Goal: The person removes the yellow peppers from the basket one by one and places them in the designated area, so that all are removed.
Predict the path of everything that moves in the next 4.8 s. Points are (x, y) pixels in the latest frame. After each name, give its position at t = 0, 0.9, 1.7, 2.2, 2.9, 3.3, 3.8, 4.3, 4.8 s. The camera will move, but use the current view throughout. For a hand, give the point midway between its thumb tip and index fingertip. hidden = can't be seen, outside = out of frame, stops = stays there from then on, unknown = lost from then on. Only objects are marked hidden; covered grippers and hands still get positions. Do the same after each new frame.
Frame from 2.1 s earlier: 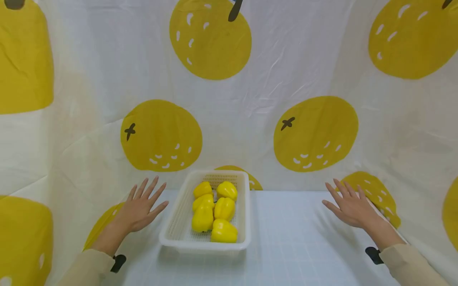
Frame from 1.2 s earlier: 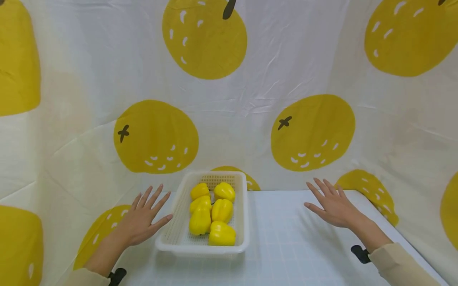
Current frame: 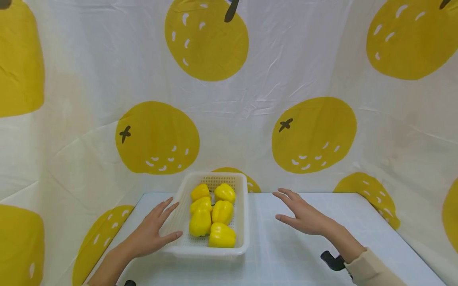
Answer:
yellow bell pepper: (223, 236) (223, 236) (223, 236) (219, 236) (215, 237) (211, 236) (210, 230) (211, 220) (226, 203)
left hand: (178, 219) (175, 226) stops
right hand: (275, 207) (248, 214) (223, 228) (215, 238) (213, 240) (210, 239) (211, 229) (213, 217) (229, 205)

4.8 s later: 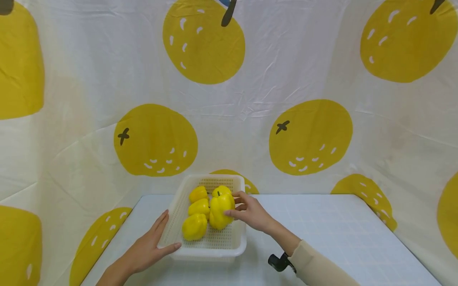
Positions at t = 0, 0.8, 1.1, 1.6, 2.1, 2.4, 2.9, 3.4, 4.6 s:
yellow bell pepper: (223, 204) (244, 201) (250, 198) (258, 199) stops
right hand: (226, 206) (247, 199) (253, 196) (261, 197) (263, 199) (261, 201) (263, 201) (267, 201) (253, 205)

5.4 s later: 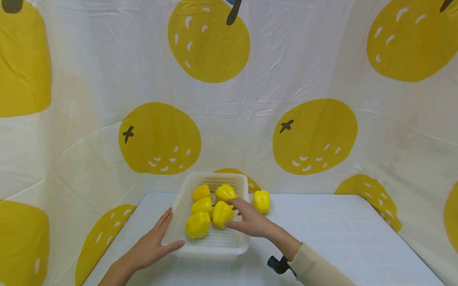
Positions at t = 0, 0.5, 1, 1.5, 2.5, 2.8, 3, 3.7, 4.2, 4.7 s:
yellow bell pepper: (198, 225) (198, 225) (193, 228) (197, 226) (210, 224) (214, 219) (219, 213) (231, 205) (244, 201) (255, 200)
right hand: (223, 216) (196, 227) (185, 233) (193, 228) (203, 223) (211, 214) (215, 208) (230, 198) (242, 195) (255, 193)

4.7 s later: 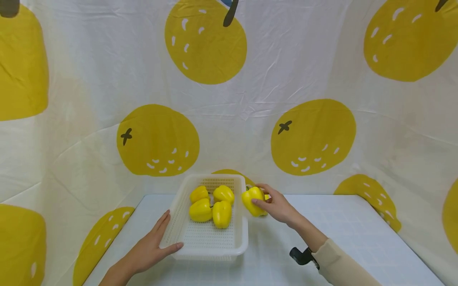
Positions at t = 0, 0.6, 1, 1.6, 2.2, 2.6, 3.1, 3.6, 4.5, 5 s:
yellow bell pepper: (253, 201) (266, 199) (273, 197) (280, 196) (286, 196) (287, 199) stops
right hand: (253, 195) (267, 193) (274, 192) (282, 190) (288, 189) (290, 192) (290, 195) (289, 196) (291, 197) (294, 197)

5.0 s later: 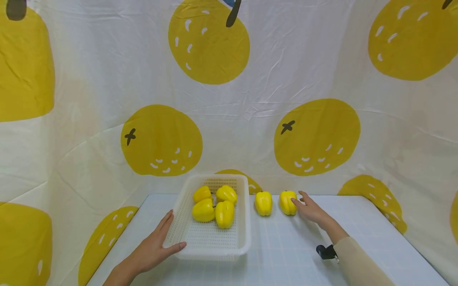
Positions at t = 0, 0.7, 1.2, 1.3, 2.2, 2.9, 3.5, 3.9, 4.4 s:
right hand: (297, 197) (283, 199) (266, 201) (263, 202) (241, 206) (229, 209) (223, 209) (222, 212) (218, 213)

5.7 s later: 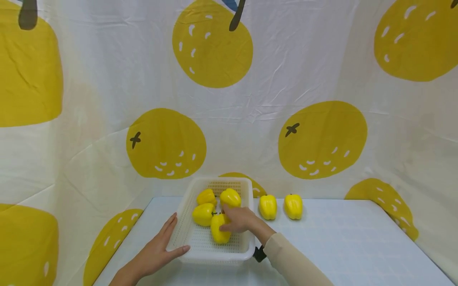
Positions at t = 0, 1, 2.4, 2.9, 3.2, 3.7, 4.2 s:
yellow bell pepper: (220, 228) (224, 212) (270, 203) (290, 201) (299, 200) (310, 200) (316, 203)
right hand: (219, 221) (224, 208) (270, 196) (291, 194) (301, 194) (313, 195) (322, 197)

